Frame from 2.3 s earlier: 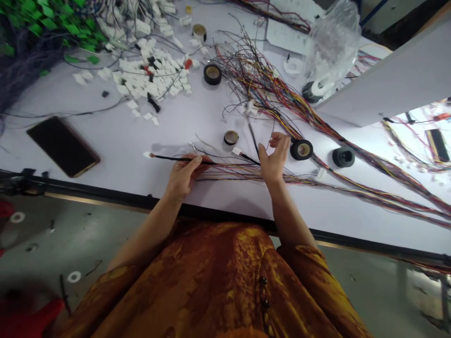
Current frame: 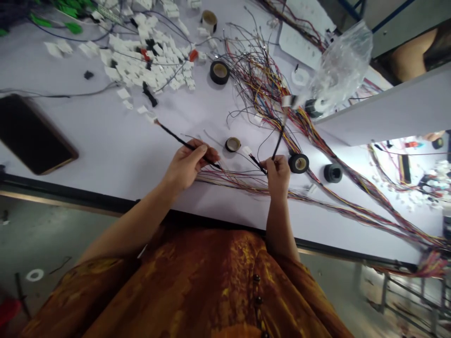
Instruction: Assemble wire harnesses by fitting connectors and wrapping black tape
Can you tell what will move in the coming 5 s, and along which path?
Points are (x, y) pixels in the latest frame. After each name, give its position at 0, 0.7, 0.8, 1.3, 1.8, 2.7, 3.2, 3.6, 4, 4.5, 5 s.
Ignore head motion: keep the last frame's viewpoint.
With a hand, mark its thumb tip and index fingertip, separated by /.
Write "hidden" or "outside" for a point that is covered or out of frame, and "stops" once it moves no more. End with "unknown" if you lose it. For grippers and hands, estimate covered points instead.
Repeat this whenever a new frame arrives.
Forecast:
multicolored wire harness with black taped branches: (250, 179) (258, 180) (257, 180) (256, 177) (239, 171) (243, 165) (248, 165) (249, 164) stops
small white plastic connector: hidden hidden hidden hidden hidden hidden hidden (153, 102) (177, 108) (187, 122) (186, 118)
left hand: (210, 145)/(207, 149) (266, 152)/(256, 152) (262, 152)/(254, 152) (248, 136)/(242, 138) (200, 118)/(197, 123) (153, 146)/(149, 156) (161, 110)/(160, 107) (158, 113)/(160, 100) (178, 100)/(176, 108) (188, 112)/(184, 122) (187, 113)/(186, 117)
right hand: (267, 161)/(268, 164) (264, 163)/(264, 165) (265, 162)/(264, 165) (267, 161)/(267, 165) (237, 146)/(242, 132) (199, 109)/(195, 119) (191, 116)/(196, 118) (191, 119)/(194, 122) (192, 116)/(193, 121) (190, 121)/(192, 127) (196, 118)/(196, 124)

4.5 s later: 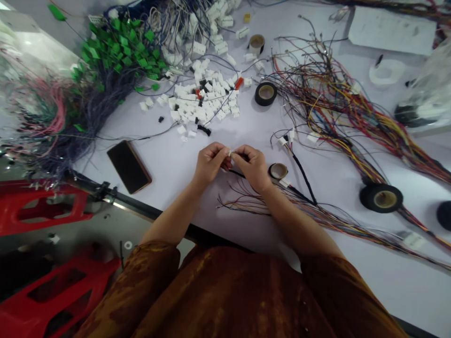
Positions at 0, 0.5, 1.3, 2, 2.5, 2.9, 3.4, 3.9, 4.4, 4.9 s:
multicolored wire harness with black taped branches: (299, 202) (300, 201) (302, 203) (242, 190) (298, 217) (298, 205) (306, 228) (299, 227) (304, 230) (310, 233)
large black tape roll: (381, 198) (381, 198) (381, 198) (381, 198) (381, 198) (384, 200) (260, 163) (222, 180) (235, 190) (247, 166)
small white plastic connector: (229, 154) (229, 151) (228, 154) hidden hidden (213, 165) hidden hidden hidden hidden
left hand: (230, 146)/(227, 153) (230, 148)/(229, 149) (229, 147)/(225, 156) (235, 151)/(236, 155) (212, 161)/(218, 163) (207, 159)/(214, 163) (211, 164)/(217, 163) (213, 162)/(220, 161) (216, 165)/(220, 166) (233, 179)/(231, 176)
right hand: (232, 153)/(234, 158) (238, 150)/(238, 155) (235, 155)/(236, 160) (234, 154)/(238, 156) (243, 181)/(241, 183) (392, 206)/(400, 207) (266, 163)/(263, 146) (229, 205)/(233, 189) (238, 205)/(243, 183) (251, 168)/(252, 160)

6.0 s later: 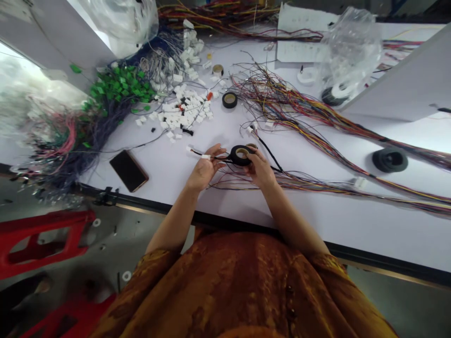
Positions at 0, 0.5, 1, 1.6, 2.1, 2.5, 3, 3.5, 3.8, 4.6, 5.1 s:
multicolored wire harness with black taped branches: (276, 177) (275, 177) (277, 179) (275, 183) (265, 178) (261, 182) (262, 186) (268, 185) (263, 192) (273, 185) (271, 187)
large black tape roll: (242, 155) (237, 170) (236, 161) (240, 172) (238, 150) (253, 166) (253, 172) (231, 178) (243, 169) (252, 187) (282, 172)
small white plastic connector: (205, 157) (212, 175) (220, 195) (212, 181) (191, 180) (199, 163) hidden hidden hidden hidden hidden
left hand: (216, 159)/(222, 147) (217, 145)/(225, 150) (241, 182)/(245, 180) (239, 174)/(240, 177) (219, 169)/(226, 173) (227, 162)/(226, 166) (235, 164)/(234, 162) (224, 158)/(227, 164) (237, 181)/(237, 180) (228, 156)/(227, 161) (254, 174)/(251, 168)
right hand: (247, 154)/(246, 147) (238, 179)/(235, 167) (231, 155)/(234, 149) (231, 156)/(234, 157) (237, 151)/(235, 141) (251, 162)/(250, 161) (251, 165)/(251, 161) (231, 201)/(226, 188) (242, 154)/(247, 148) (251, 197)/(250, 183) (279, 166)/(280, 156)

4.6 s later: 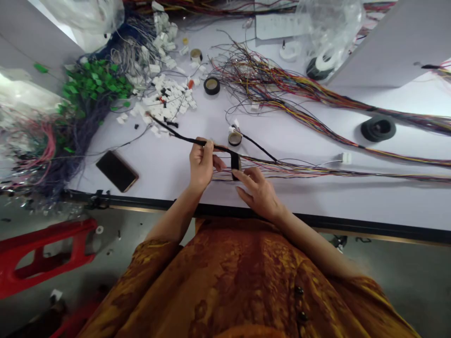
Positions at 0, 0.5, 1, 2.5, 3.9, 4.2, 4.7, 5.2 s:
multicolored wire harness with black taped branches: (261, 165) (259, 168) (269, 172) (274, 165) (274, 168) (275, 165) (280, 175) (277, 166)
large black tape roll: (235, 166) (264, 148) (260, 151) (274, 159) (291, 158) (290, 172) (279, 159) (291, 156)
small white plastic connector: hidden hidden hidden (198, 168) hidden hidden (200, 187) (209, 210)
left hand: (211, 140)/(212, 147) (240, 156)/(238, 151) (261, 169)/(258, 169) (266, 154)/(261, 155) (272, 163)/(265, 160) (279, 147)/(268, 149) (279, 173)/(282, 171) (270, 158)/(267, 161)
right hand: (240, 180)/(238, 166) (266, 146)/(267, 137) (258, 147)/(260, 138) (274, 173)/(270, 166) (291, 154)/(286, 149) (282, 175)/(288, 155) (274, 154)/(269, 152) (298, 159)/(296, 141)

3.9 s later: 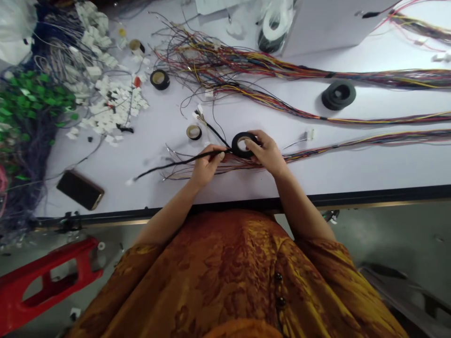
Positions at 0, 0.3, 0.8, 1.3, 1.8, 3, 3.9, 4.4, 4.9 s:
multicolored wire harness with black taped branches: (233, 158) (229, 155) (239, 165) (233, 156) (232, 153) (236, 166) (238, 161) (234, 159) (230, 152)
large black tape roll: (245, 145) (243, 161) (225, 149) (246, 143) (235, 165) (236, 146) (243, 156) (266, 131) (270, 132)
small white plastic connector: hidden hidden (149, 193) (166, 214) hidden hidden (178, 218) (169, 205) (156, 163)
left hand: (227, 154)/(224, 152) (227, 136)/(221, 139) (236, 163)/(241, 160) (223, 149)/(223, 152) (237, 144)/(233, 145) (235, 172)/(241, 167) (235, 154)/(236, 154) (233, 151)/(230, 150) (205, 143)/(211, 135)
right hand: (247, 140)/(245, 135) (240, 164)/(243, 142) (226, 144)/(223, 142) (256, 145)/(251, 125) (237, 176)/(243, 155) (242, 143)/(232, 122) (239, 159)/(237, 160) (249, 131)/(256, 122) (229, 147)/(222, 144)

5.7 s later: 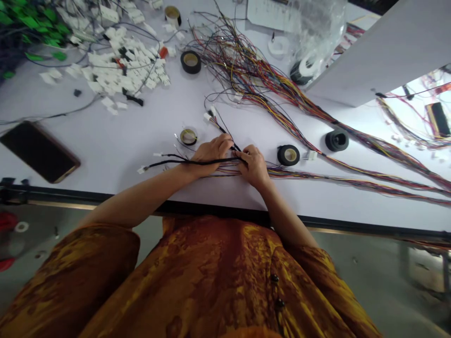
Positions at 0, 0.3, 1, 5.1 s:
multicolored wire harness with black taped branches: (240, 163) (238, 165) (251, 156) (147, 253)
left hand: (227, 155)/(234, 149) (228, 158)/(232, 155) (184, 160)/(186, 160) unknown
right hand: (240, 162)/(232, 154) (238, 163)/(231, 152) (256, 128)/(252, 136) unknown

